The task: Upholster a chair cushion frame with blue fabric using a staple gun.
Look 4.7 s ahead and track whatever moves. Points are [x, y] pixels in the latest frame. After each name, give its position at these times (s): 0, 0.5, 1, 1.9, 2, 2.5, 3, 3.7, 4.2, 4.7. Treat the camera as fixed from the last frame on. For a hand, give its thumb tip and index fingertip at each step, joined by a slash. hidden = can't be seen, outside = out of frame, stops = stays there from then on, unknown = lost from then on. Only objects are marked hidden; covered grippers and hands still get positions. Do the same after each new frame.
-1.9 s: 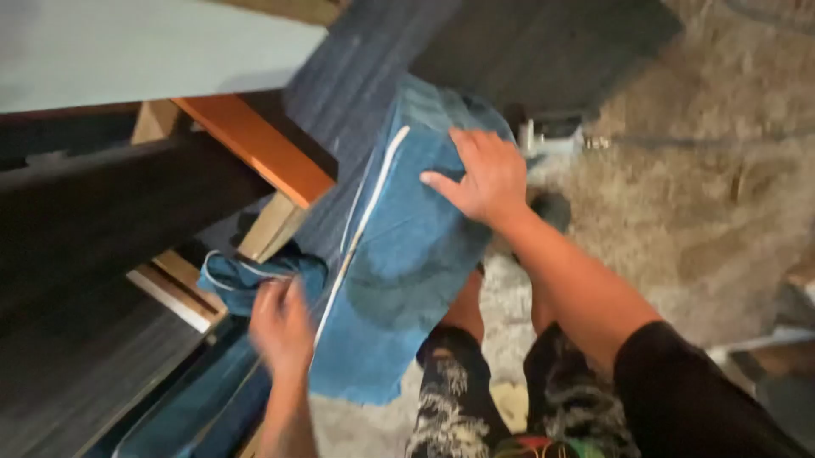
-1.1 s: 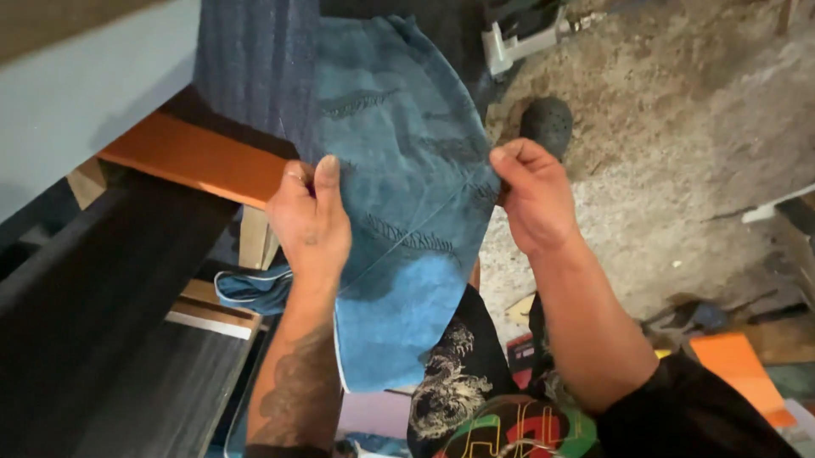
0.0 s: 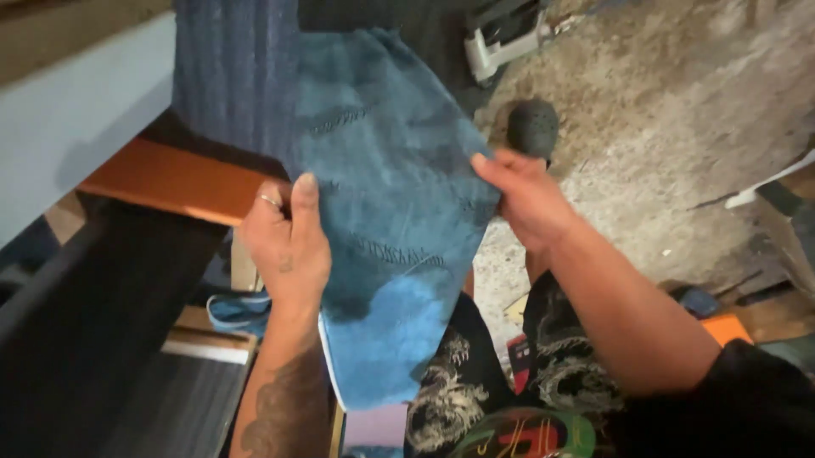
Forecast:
cushion frame covered in blue fabric: [388, 216] [390, 216] [398, 191] [400, 174] [403, 177] [413, 173] [411, 171] [401, 156] [440, 150] [455, 150]
left hand: [308, 175]/[297, 215] [299, 170]/[294, 210] [349, 196]/[342, 174] [439, 204]/[417, 150] [441, 204]/[424, 153] [449, 207]/[433, 154] [297, 150]/[322, 129] [466, 199]/[441, 139] [495, 199]/[464, 149] [492, 175]/[460, 148]
right hand: [494, 155]/[475, 150] [476, 158]/[456, 152] [515, 166]/[465, 144] [504, 179]/[487, 150] [500, 170]/[469, 151] [487, 164]/[465, 144] [486, 177]/[461, 153] [474, 177]/[454, 154] [481, 186]/[460, 163] [469, 182]/[459, 171]

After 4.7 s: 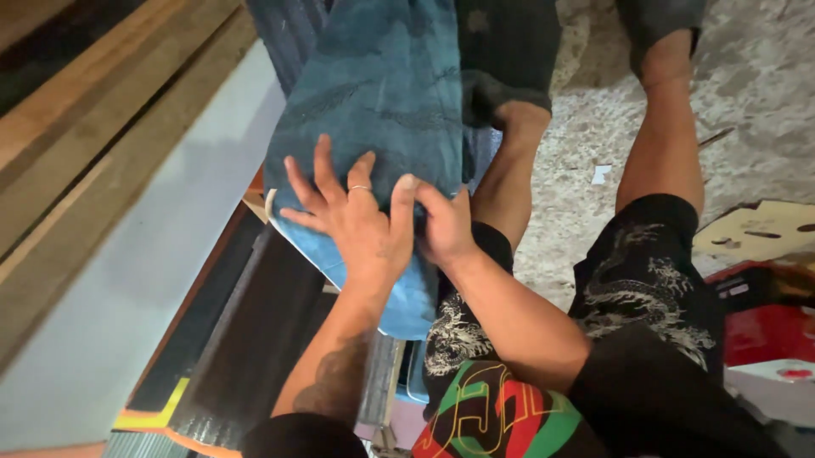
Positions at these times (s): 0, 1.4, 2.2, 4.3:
cushion frame covered in blue fabric: [376, 159] [338, 108] [344, 125] [326, 259]
pneumatic staple gun: hidden [534, 151] [462, 203] hidden
left hand: [413, 181]/[374, 159] [379, 191]/[322, 134] [379, 209]/[334, 143] [438, 353]/[417, 357]
right hand: [412, 181]/[402, 170] [545, 200]/[541, 183] [466, 250]/[455, 236] [192, 306]/[141, 265]

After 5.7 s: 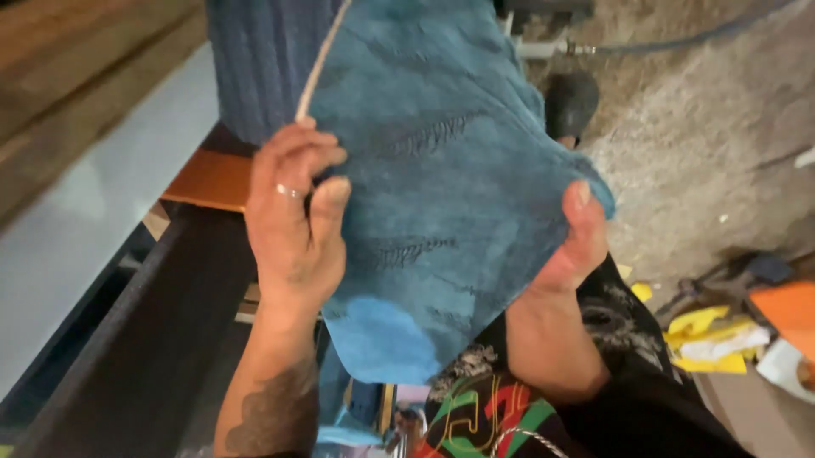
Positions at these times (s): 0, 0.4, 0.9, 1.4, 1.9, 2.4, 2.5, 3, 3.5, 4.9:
cushion frame covered in blue fabric: [439, 191] [453, 198] [420, 198] [437, 192] [450, 186] [455, 187] [454, 188] [471, 194] [427, 202] [487, 58]
pneumatic staple gun: [545, 38] [545, 38] [545, 38] [545, 38] [545, 38] [545, 38] [545, 38] [545, 38] [545, 38] [574, 71]
left hand: [349, 173]/[340, 160] [296, 183]/[301, 142] [494, 228]/[450, 161] [505, 207]/[461, 177] [512, 239]/[484, 173] [507, 220]/[501, 175] [523, 219]/[512, 174] [516, 218]/[477, 160] [507, 220]/[457, 176] [493, 142]/[476, 105]
right hand: [575, 190]/[534, 137] [598, 183]/[543, 149] [559, 181]/[490, 146] [514, 183]/[494, 151] [521, 177]/[500, 160] [553, 173]/[509, 157] [556, 168]/[509, 154] [573, 167]/[520, 149] [500, 162]/[486, 148] [545, 115]/[551, 100]

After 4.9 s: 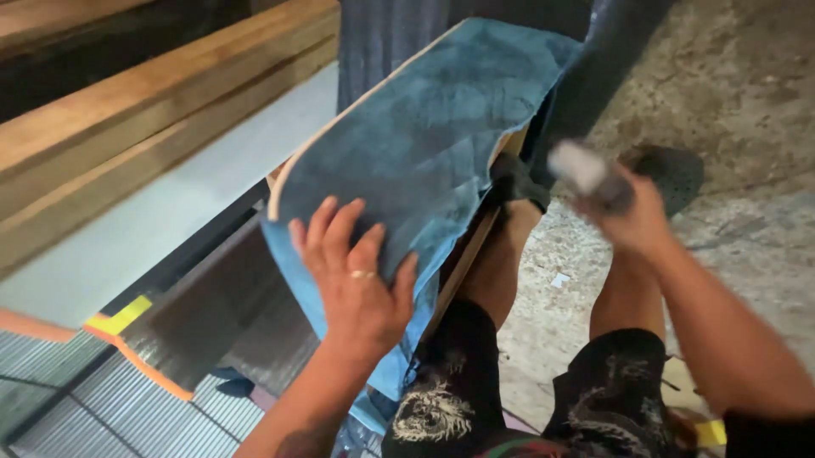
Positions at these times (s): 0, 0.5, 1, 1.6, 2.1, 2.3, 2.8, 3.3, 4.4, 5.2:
cushion frame covered in blue fabric: [414, 184] [396, 212] [401, 218] [291, 228] [346, 283] [379, 279] [371, 287] [393, 273] [423, 281] [408, 253]
pneumatic staple gun: [588, 176] [457, 369] [472, 331] [622, 103] hidden hidden hidden hidden hidden hidden
left hand: [411, 261]/[379, 233] [405, 254]/[364, 231] [402, 266]/[366, 235] [353, 299]/[335, 270] [299, 388]/[280, 370] [304, 332]/[298, 308] [357, 350]/[326, 293] [416, 353]/[400, 339] [427, 330]/[397, 304] [375, 328]/[330, 284]
right hand: [571, 205]/[589, 187] [493, 323]/[471, 280] [502, 298]/[476, 262] [633, 138]/[637, 112] [473, 304]/[463, 276] [495, 294]/[483, 272] [414, 293]/[411, 257] [529, 272]/[512, 247] [544, 208]/[509, 193] [559, 217]/[554, 199]

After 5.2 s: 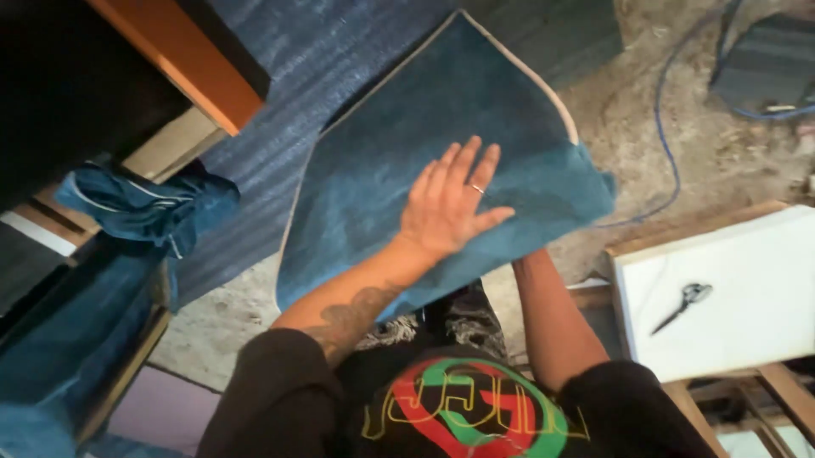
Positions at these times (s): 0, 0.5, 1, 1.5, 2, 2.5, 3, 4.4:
cushion frame covered in blue fabric: [439, 172] [428, 239] [356, 266] [323, 313] [388, 220] [423, 204] [476, 174] [502, 180]
left hand: [507, 222]/[492, 158] [359, 319]/[322, 290] [257, 335]/[269, 289] [307, 286]/[316, 239] [367, 182]/[348, 165] [388, 178]/[377, 145] [481, 111]/[484, 79] [531, 220]/[557, 209]
right hand: [546, 207]/[535, 195] [592, 200]/[582, 186] [383, 385]/[378, 349] [396, 263]/[365, 253] [438, 235]/[447, 216] [536, 202]/[525, 189] [554, 220]/[539, 191] [496, 225]/[488, 209]

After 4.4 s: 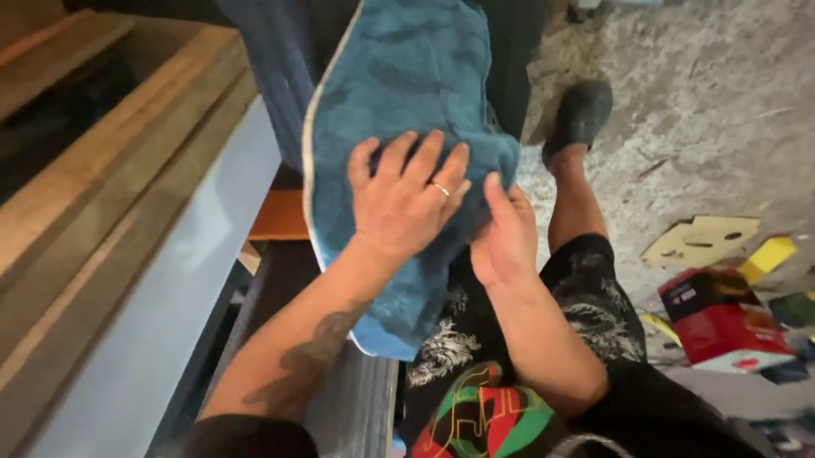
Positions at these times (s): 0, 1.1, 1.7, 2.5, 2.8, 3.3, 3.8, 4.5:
cushion frame covered in blue fabric: [405, 178] [399, 196] [403, 200] [422, 204] [419, 191] [432, 142] [449, 100] [439, 132]
pneumatic staple gun: [577, 22] [577, 22] [577, 22] [577, 22] [577, 22] [577, 22] [577, 22] [547, 151]
left hand: [460, 181]/[460, 150] [451, 206]/[407, 148] [470, 207]/[465, 163] [407, 193]/[383, 136] [480, 207]/[443, 158] [459, 175]/[444, 130] [460, 163]/[446, 115] [454, 167]/[432, 113]
right hand: [479, 185]/[467, 173] [481, 167]/[462, 170] [501, 145]/[485, 138] [504, 151]/[489, 148] [495, 145]/[479, 149] [501, 83]/[504, 95] [616, 41]/outside [533, 182]/[524, 142]

